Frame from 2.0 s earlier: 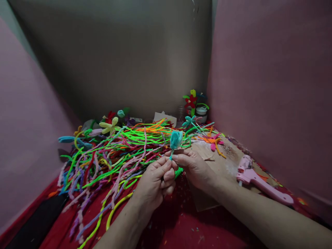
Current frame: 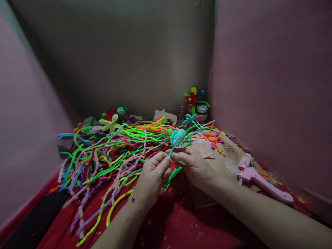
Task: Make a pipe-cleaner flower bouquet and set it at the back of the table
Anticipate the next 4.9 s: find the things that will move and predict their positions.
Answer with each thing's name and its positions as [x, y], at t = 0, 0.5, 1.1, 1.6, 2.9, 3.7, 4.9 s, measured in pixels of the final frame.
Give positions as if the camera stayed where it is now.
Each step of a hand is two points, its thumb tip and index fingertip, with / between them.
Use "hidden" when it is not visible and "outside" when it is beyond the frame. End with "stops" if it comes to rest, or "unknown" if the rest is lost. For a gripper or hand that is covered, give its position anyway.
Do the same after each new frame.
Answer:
right hand: [173, 156]/[167, 154] [173, 158]/[169, 153] [173, 157]/[170, 155] [173, 156]/[169, 156] [173, 157]/[169, 152] [175, 157]/[174, 153] [174, 157]/[173, 159]

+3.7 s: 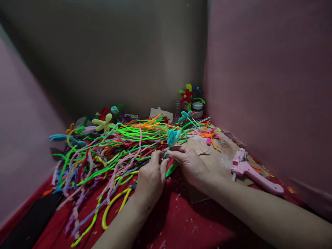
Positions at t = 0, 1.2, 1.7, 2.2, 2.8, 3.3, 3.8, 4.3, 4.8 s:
left hand: [167, 160]/[165, 156] [168, 155]/[167, 160] [168, 158]/[169, 163] [165, 158]/[168, 161] [168, 156]/[168, 162] [166, 156]/[169, 162] [166, 160]/[168, 162] [169, 156]/[169, 162] [169, 156]/[168, 165]

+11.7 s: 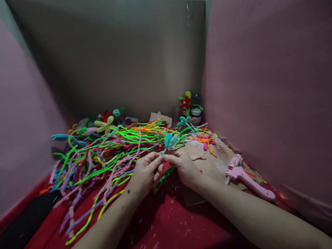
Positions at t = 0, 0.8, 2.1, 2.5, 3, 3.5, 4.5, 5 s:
left hand: [166, 156]/[164, 161] [164, 159]/[163, 168] [163, 161]/[161, 172] [164, 164]/[163, 161] [160, 162]/[162, 162] [164, 161]/[162, 167] [164, 161]/[164, 168] [167, 163]/[163, 165]
right hand: [164, 158]/[159, 158] [163, 160]/[159, 160] [162, 162]/[163, 162] [165, 161]/[166, 159] [164, 158]/[161, 157] [164, 162]/[160, 161] [164, 161]/[163, 161] [163, 160]/[164, 159]

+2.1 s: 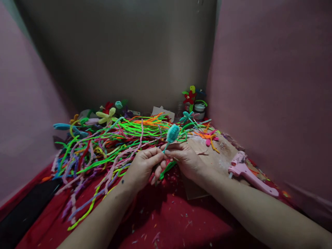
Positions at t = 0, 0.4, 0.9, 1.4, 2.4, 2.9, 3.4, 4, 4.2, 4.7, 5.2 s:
left hand: [166, 153]/[164, 164] [167, 157]/[165, 153] [163, 155]/[164, 155] [167, 153]/[164, 160] [167, 154]/[167, 160] [169, 156]/[166, 157] [167, 155]/[166, 156] [168, 157]/[167, 160] [169, 156]/[167, 155] [167, 156]/[166, 159] [170, 157]/[169, 161]
right hand: [165, 155]/[166, 154] [168, 154]/[169, 151] [167, 150]/[164, 149] [167, 154]/[162, 153] [167, 154]/[166, 153] [166, 152]/[167, 151] [165, 152]/[162, 152] [167, 151]/[168, 152] [168, 148]/[169, 149] stops

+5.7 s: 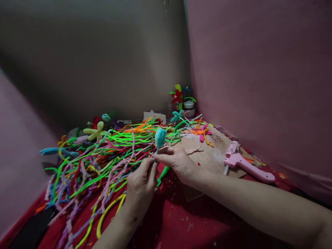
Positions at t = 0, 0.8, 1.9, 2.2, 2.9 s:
left hand: [159, 166]/[160, 166] [158, 160]/[157, 169] [161, 163]/[162, 169] [161, 164]/[163, 169] [178, 180]/[175, 194]
right hand: [154, 157]/[153, 158] [155, 157]/[155, 158] [157, 157]/[159, 162] [156, 157]/[159, 161] [161, 152]/[166, 154]

